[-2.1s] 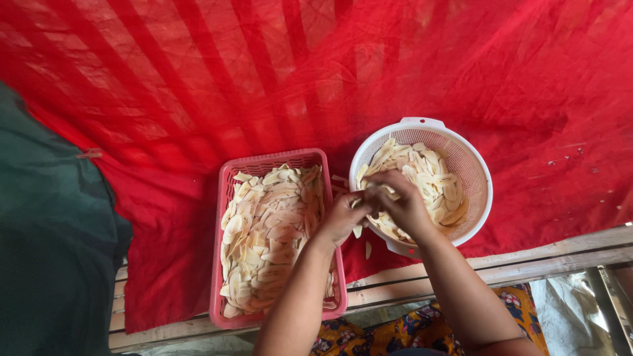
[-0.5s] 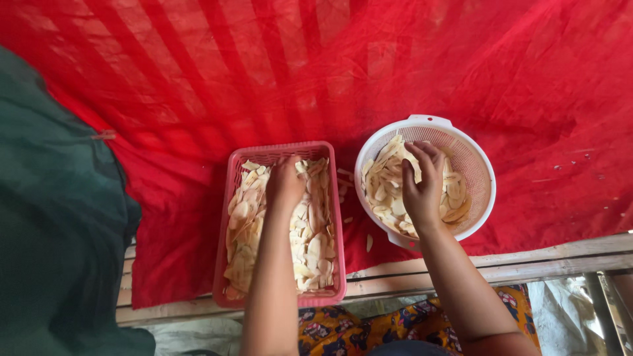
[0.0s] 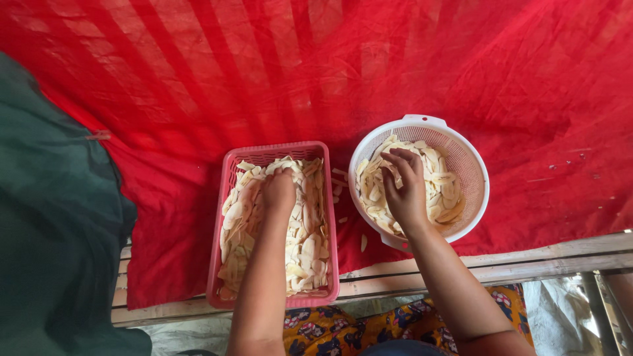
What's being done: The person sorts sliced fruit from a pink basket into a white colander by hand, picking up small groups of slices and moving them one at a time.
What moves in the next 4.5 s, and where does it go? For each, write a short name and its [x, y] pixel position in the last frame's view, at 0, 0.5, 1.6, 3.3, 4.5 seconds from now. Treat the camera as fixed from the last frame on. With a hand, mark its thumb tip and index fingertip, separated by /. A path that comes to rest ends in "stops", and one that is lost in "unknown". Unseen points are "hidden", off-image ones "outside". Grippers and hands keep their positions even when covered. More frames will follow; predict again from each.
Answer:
large handful of pale fruit slices: [284, 168] [284, 169] [282, 177] [286, 164] [299, 157]
left hand: [290, 180]/[289, 170] [290, 194]/[292, 164] [278, 165]/[283, 164] [275, 166]/[280, 149] [287, 166]/[289, 143]
right hand: [385, 170]/[383, 155] [382, 171]/[379, 158] [320, 206]/[290, 191] [304, 180]/[301, 164] unknown

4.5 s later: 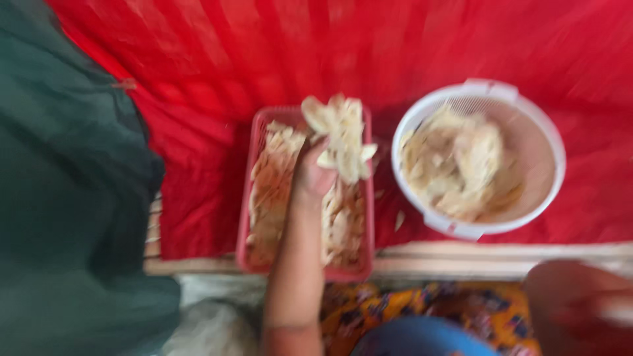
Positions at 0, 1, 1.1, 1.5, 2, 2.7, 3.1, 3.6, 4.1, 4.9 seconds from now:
large handful of pale fruit slices: [341, 136] [351, 158] [351, 157] [338, 165] [348, 156] [346, 151] [346, 150] [341, 145] [357, 162] [360, 166]
left hand: [328, 145]/[331, 119] [328, 144]/[343, 137] [320, 141]/[343, 135] [311, 138]/[336, 136] [333, 149]/[335, 138] [338, 151]/[343, 142] [335, 155]/[335, 138] [332, 157]/[334, 130] [354, 166]/[360, 145] [356, 159]/[358, 143]

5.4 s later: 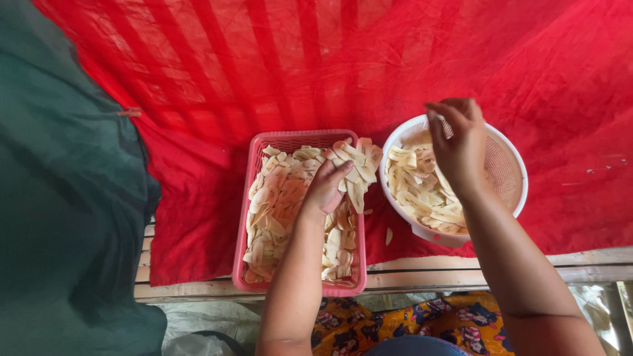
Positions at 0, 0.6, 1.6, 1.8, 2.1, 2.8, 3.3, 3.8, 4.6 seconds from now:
large handful of pale fruit slices: [356, 168] [360, 172] [362, 174] [361, 171] [363, 174] [359, 167] [368, 183] [357, 167] [350, 158]
left hand: [351, 163]/[351, 146] [357, 166]/[358, 145] [364, 170]/[364, 147] [360, 169]/[360, 145] [361, 170]/[364, 148] [353, 172]/[354, 166] [368, 185]/[373, 174] [354, 167]/[356, 143] [344, 167]/[342, 135]
right hand: [424, 117]/[423, 107] [388, 146]/[388, 138] [389, 161]/[390, 154] [434, 140]/[431, 133] [384, 164]/[390, 147] [364, 174]/[363, 162] [370, 152]/[375, 138] [423, 130]/[424, 120] [424, 138]/[421, 127]

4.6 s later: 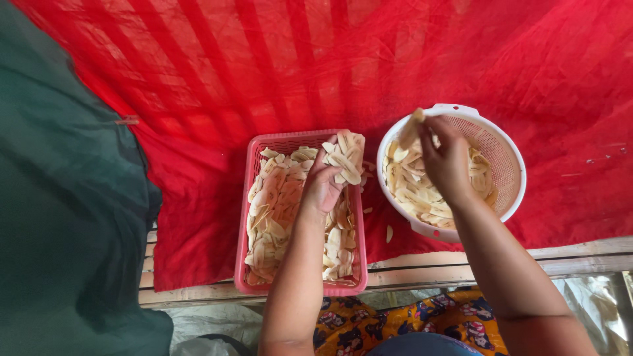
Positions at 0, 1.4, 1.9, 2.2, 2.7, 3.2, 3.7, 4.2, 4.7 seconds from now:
large handful of pale fruit slices: [345, 157] [347, 153] [343, 152] [352, 154] [356, 156] [356, 159] [352, 157] [353, 163] [359, 162]
left hand: [339, 167]/[337, 135] [339, 157]/[340, 147] [338, 158]/[337, 150] [354, 163]/[353, 146] [355, 165]/[351, 144] [354, 164]/[351, 145] [347, 169]/[349, 143] [342, 157]/[355, 146] [348, 158]/[355, 144]
right hand: [417, 135]/[414, 124] [358, 166]/[360, 147] [417, 140]/[412, 128] [367, 158]/[369, 142] [391, 141]/[391, 133] [367, 159]/[375, 141] [413, 139]/[417, 117] [360, 165]/[363, 142] [369, 164]/[375, 149]

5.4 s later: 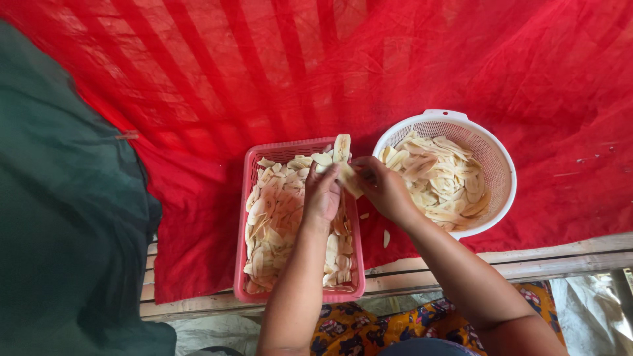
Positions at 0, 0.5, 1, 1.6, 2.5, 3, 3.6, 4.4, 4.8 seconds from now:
large handful of pale fruit slices: [339, 163] [352, 168] [356, 170] [364, 174] [375, 180] hidden hidden hidden hidden
left hand: [335, 166]/[329, 147] [348, 168]/[350, 160] [355, 170]/[354, 163] [364, 176]/[367, 166] [372, 179]/[376, 176] [368, 179]/[364, 163] [305, 165]/[302, 156] [314, 168]/[306, 162] [296, 159]/[302, 155]
right hand: [358, 177]/[358, 162] [394, 157]/[394, 144] [439, 141]/[436, 133] [386, 176]/[381, 170] [382, 182]/[379, 170] [375, 192]/[372, 175] [398, 174]/[389, 167] [394, 177]/[386, 172] [368, 186]/[361, 176]

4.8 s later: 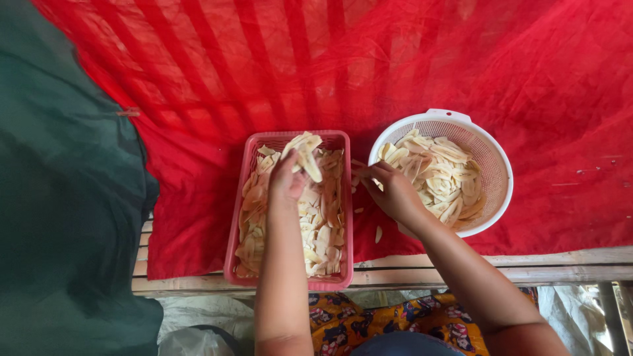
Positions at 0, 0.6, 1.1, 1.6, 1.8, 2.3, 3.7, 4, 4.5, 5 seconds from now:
stack of long pale fruit slices: [304, 153] [338, 152] [349, 155] [320, 148] [321, 148] [328, 146] [343, 149] [342, 144] [332, 144] [352, 151]
left hand: [295, 149]/[301, 146] [335, 155]/[340, 146] [351, 159]/[345, 143] [326, 152]/[319, 137] [325, 152]/[317, 138] [324, 152]/[324, 136] [347, 158]/[345, 143] [337, 155]/[337, 141] [334, 157]/[332, 140] [358, 165]/[352, 144]
right hand: [364, 182]/[358, 171] [362, 150]/[358, 142] [359, 152]/[364, 137] [354, 161]/[357, 159] [353, 169]/[346, 158] [407, 140]/[398, 124] [358, 152]/[360, 136] [360, 158]/[357, 149] [422, 135]/[417, 122] [367, 167]/[368, 156]

